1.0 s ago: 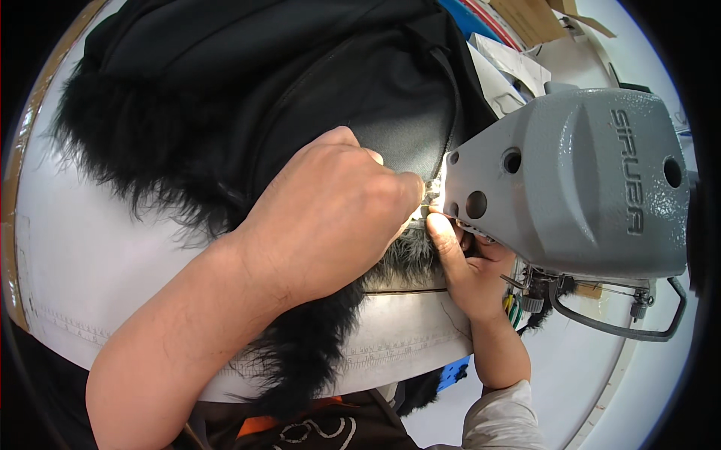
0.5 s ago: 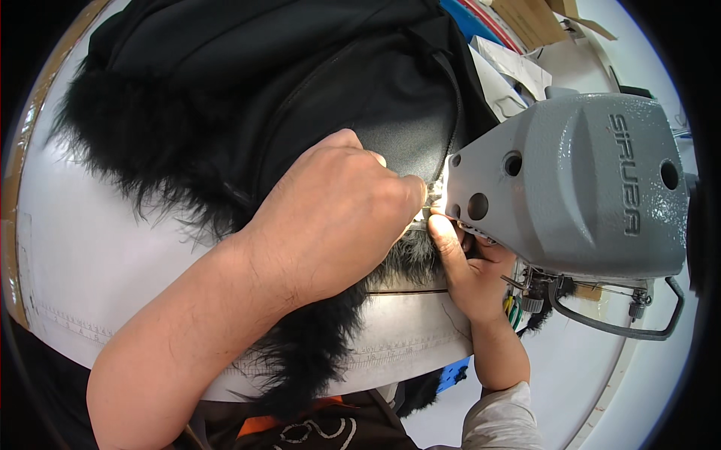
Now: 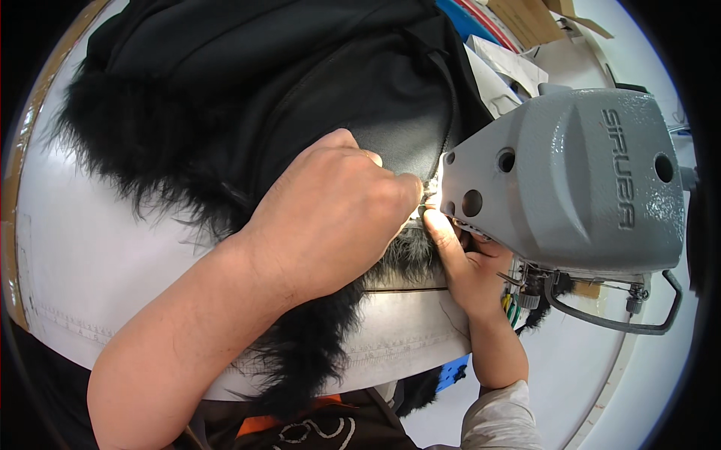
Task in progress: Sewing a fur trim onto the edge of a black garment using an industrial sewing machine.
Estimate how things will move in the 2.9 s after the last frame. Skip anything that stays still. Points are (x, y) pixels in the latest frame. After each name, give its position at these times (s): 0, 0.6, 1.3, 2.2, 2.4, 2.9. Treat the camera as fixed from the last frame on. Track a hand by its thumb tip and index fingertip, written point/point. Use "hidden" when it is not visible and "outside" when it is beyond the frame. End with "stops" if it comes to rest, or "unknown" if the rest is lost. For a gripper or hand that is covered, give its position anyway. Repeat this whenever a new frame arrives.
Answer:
black garment with fur trim: (279, 107) (277, 100) (280, 96) (287, 80) (302, 69) (272, 67)
left hand: (389, 209)/(386, 205) (383, 205)/(387, 198) (381, 208)/(377, 208) (395, 230)/(412, 214) (384, 244)/(411, 229) (349, 223)/(386, 198)
right hand: (434, 221)/(439, 209) (426, 221)/(430, 204) (415, 206)/(416, 197) (434, 228)/(446, 226) (456, 275)/(469, 260) (431, 241)/(438, 212)

